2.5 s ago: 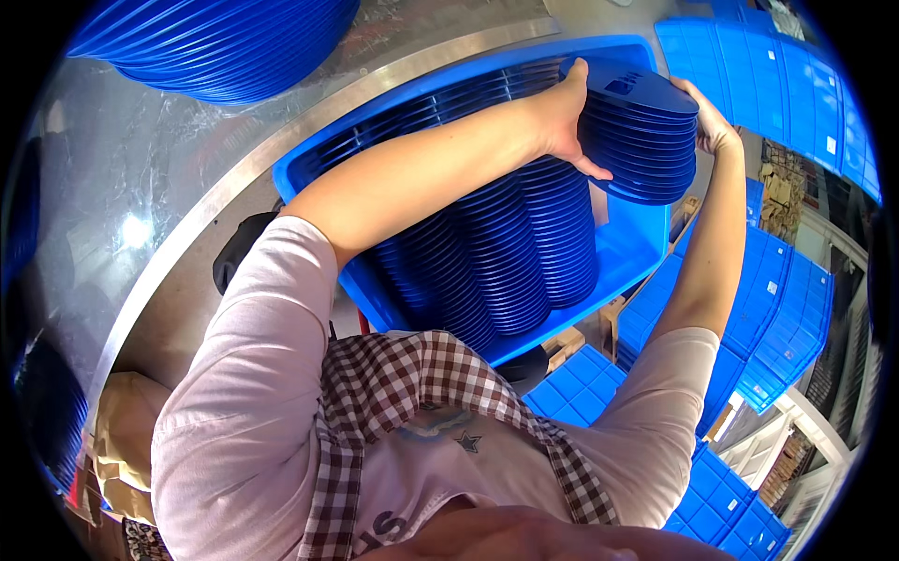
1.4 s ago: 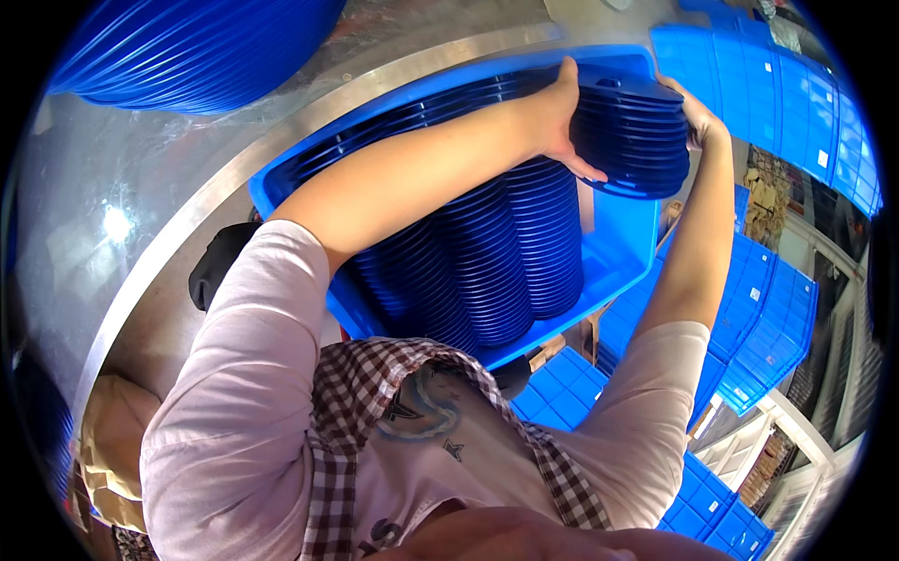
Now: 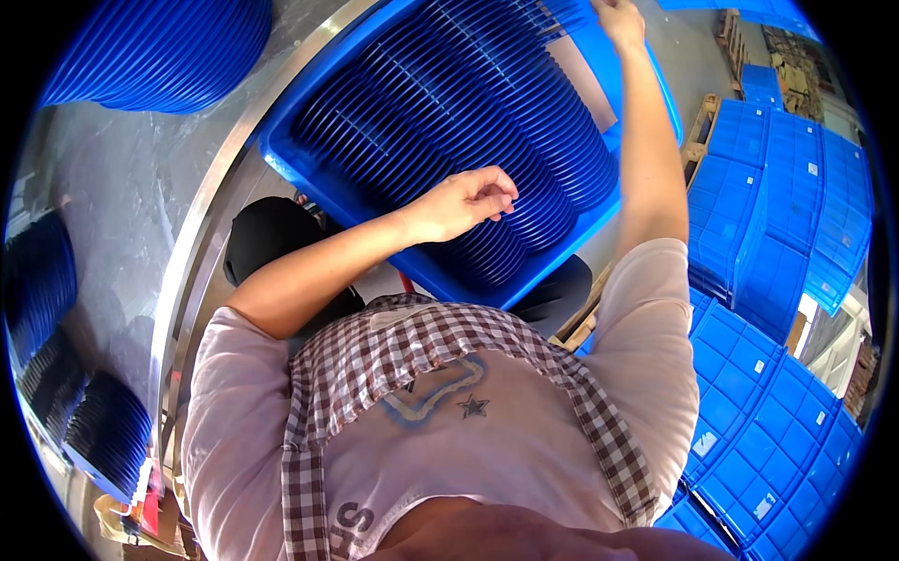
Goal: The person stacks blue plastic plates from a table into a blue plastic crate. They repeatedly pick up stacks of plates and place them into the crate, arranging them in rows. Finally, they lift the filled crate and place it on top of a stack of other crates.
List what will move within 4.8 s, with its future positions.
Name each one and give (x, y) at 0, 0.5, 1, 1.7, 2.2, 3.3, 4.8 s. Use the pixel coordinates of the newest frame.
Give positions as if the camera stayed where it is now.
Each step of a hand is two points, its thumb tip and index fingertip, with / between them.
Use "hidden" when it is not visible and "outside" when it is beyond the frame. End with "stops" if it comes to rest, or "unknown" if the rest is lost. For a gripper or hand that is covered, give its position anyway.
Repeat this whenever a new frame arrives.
stack of blue plastic plates: (565, 14) (565, 16) (528, 10) hidden hidden hidden hidden
stack of blue plastic plates: (98, 445) (98, 445) (98, 445) (98, 445) (110, 403) (102, 382) (107, 215)
short stack of blue plastic plates: (121, 419) (121, 419) (121, 419) (121, 419) (136, 383) (141, 374) (159, 259)
left hand: (508, 200)/(514, 199) (510, 206)/(511, 199) (494, 214)/(492, 203) (161, 449)/(156, 442) (127, 445)/(119, 424) (112, 423)/(103, 394) (21, 297)/(45, 254)
right hand: outside (595, 14)/(593, 18) (563, 24)/(563, 20) (193, 259)/(187, 253) (158, 322)/(158, 311) (98, 385)/(94, 328) (61, 177)/(107, 107)

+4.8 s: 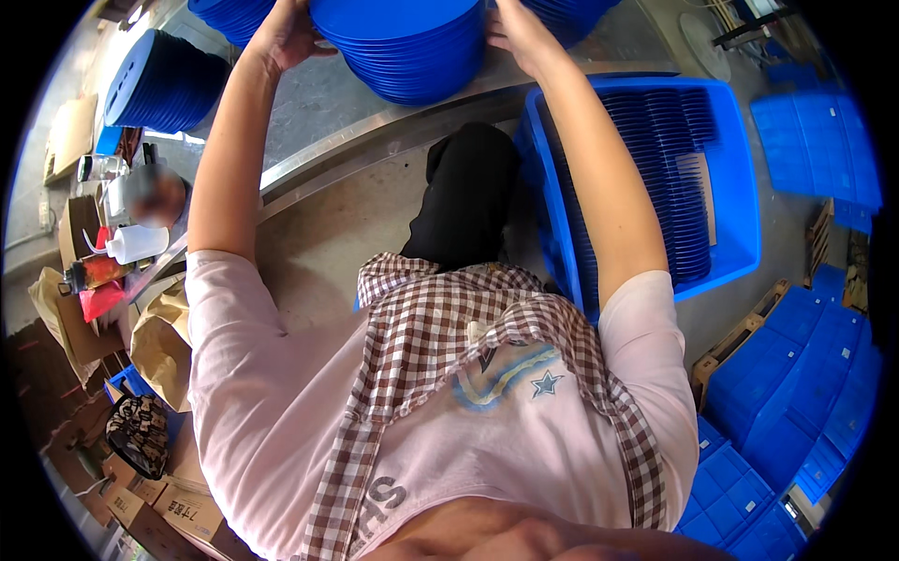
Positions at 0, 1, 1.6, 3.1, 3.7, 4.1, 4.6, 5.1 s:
stack of blue plastic plates: (400, 24) (553, 88) (740, 225) (728, 221) hidden hidden hidden hidden
short stack of blue plastic plates: (414, 80) (415, 45) (415, 45) (415, 45) (415, 45) (416, 48) (502, 62) (714, 214)
left hand: outside (489, 16)/(499, 50) (723, 181)/(712, 211) (662, 223)/(661, 237) (365, 51)/(361, 38) (352, 28)/(357, 51) (435, 31)/(443, 50) (705, 171)/(691, 178)
right hand: outside (666, 61)/(634, 31) (768, 197)/(757, 208) (732, 207)/(735, 200) (677, 151)/(674, 137) (487, 32)/(492, 21) (583, 60)/(580, 39) (757, 230)/(757, 213)

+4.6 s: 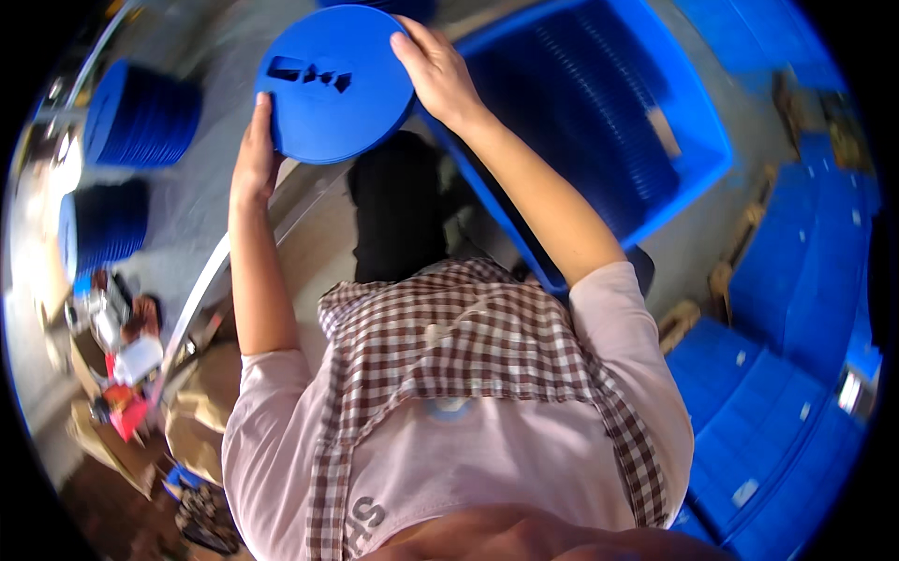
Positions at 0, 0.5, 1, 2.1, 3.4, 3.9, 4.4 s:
short stack of blue plastic plates: (337, 84) (642, 121) (695, 161) (678, 146) hidden hidden hidden
left hand: (266, 91)/(293, 96) (607, 80)/(603, 94) (669, 128)/(671, 158) (611, 166)/(616, 186) (173, 198)/(175, 186) (103, 279)/(113, 268) (96, 251)/(106, 235)
right hand: (402, 40)/(398, 19) (699, 118)/(693, 99) (726, 131)/(719, 130) (704, 127)/(697, 115) (501, 96)/(488, 89) (425, 123)/(416, 120) (350, 125)/(345, 125)

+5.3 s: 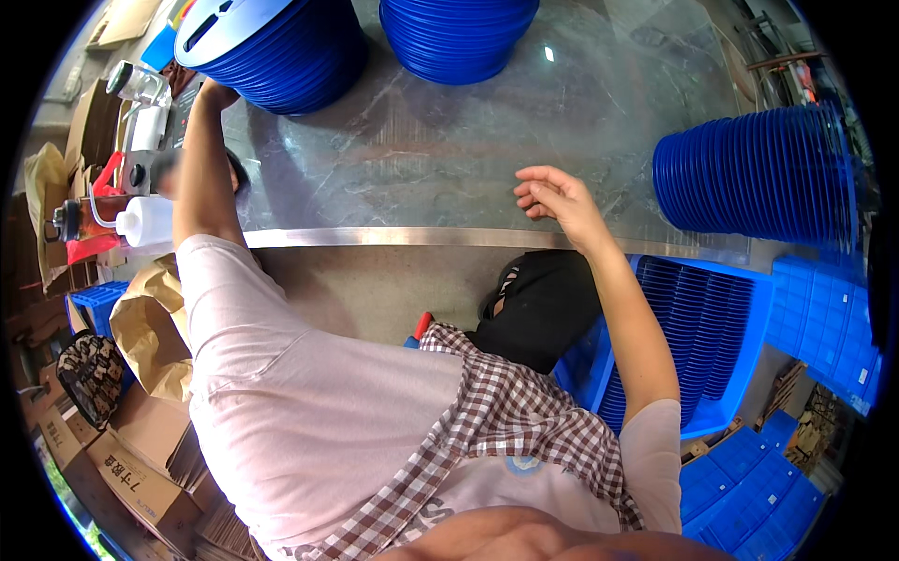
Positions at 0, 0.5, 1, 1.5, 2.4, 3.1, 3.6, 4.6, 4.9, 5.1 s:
stack of blue plastic plates: (250, 31) (258, 36) (276, 28) (299, 32) (491, 129) (624, 140) (621, 138) (722, 330) (701, 346) (691, 327)
stack of blue plastic plates: (305, 73) (315, 82) (326, 83) (339, 98) (478, 212) (599, 209) (603, 192) stops
left hand: (243, 49)/(251, 42) (240, 49)/(249, 44) (235, 28)/(246, 24) (240, 27)/(254, 21) (396, 103)/(415, 102) (496, 49)/(515, 58) (559, 33)/(546, 50) (713, 285)/(710, 273) (717, 321)/(709, 314) (695, 296)/(686, 281)
right hand: (533, 182)/(519, 177) (519, 179)/(506, 170) (472, 161)/(463, 146) (398, 75)/(410, 75) (589, 187)/(556, 148) (674, 197)/(641, 161) (712, 168)/(682, 127) (748, 389)/(768, 369) (726, 398)/(742, 382) (722, 378)/(736, 352)

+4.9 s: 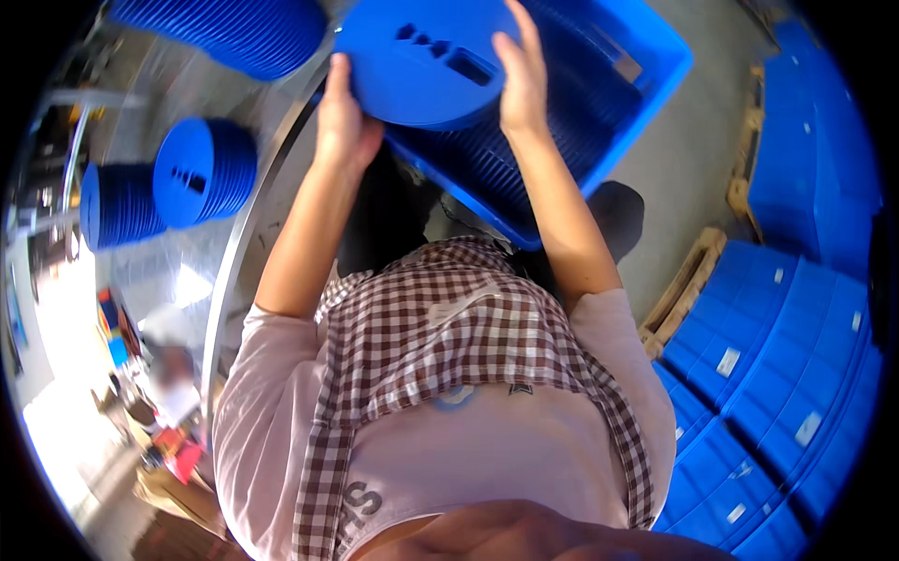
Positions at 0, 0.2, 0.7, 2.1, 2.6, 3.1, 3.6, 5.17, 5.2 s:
stack of blue plastic plates: (424, 59) (367, 79) (433, 95) (668, 89) (669, 77) hidden hidden hidden hidden
left hand: (335, 57)/(370, 50) (290, 94)/(316, 81) (369, 99)/(376, 92) (626, 75)/(635, 98) (622, 68)/(629, 99) (587, 133)/(598, 144) (395, 117)/(384, 94) (422, 107)/(406, 78) (422, 108)/(406, 78)
right hand: (494, 34)/outside (430, 44)/(428, 10) (485, 88)/(491, 58) (694, 60)/(687, 53) (669, 38)/(668, 44) (663, 63)/(664, 61) (644, 56)/(642, 48) (711, 108)/(722, 94) (706, 106)/(717, 91)

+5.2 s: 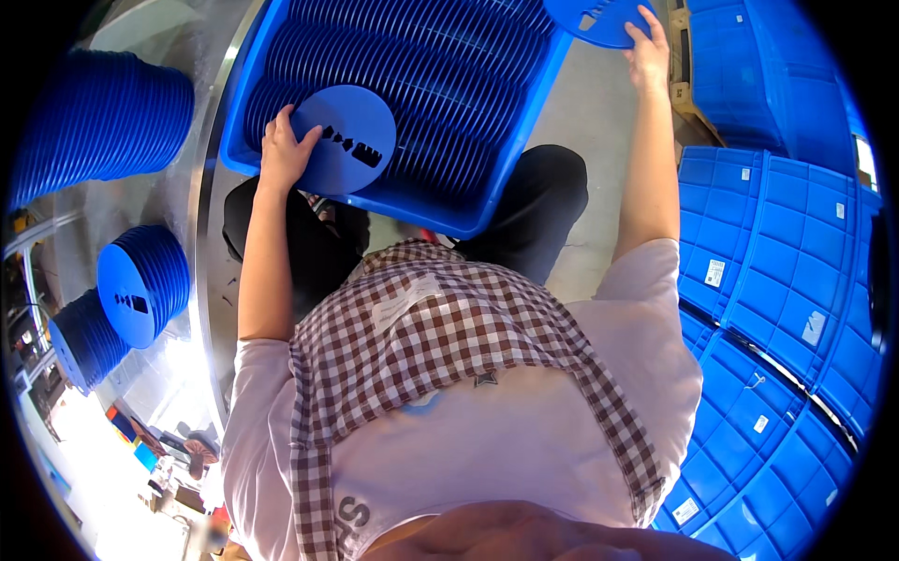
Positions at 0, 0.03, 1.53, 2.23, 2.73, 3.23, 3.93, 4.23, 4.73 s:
round blue slotted plate: (341, 139) (343, 139) (313, 128) (197, 197) (519, 60) (613, 6) (579, 23) (550, 29) hidden
left hand: (317, 129)/(291, 104) (318, 129)/(291, 104) (251, 146)/(251, 136) (163, 252)/(170, 230) (455, 11)/(465, 6) (546, 31)/(550, 23) (526, 26)/(534, 21) (523, 29)/(529, 23) (518, 35)/(521, 29)
right hand: (631, 27)/(640, 9) (625, 26)/(634, 8) (434, 149)/(411, 135) outside (586, 52)/(576, 21) (651, 10)/outside outside outside outside

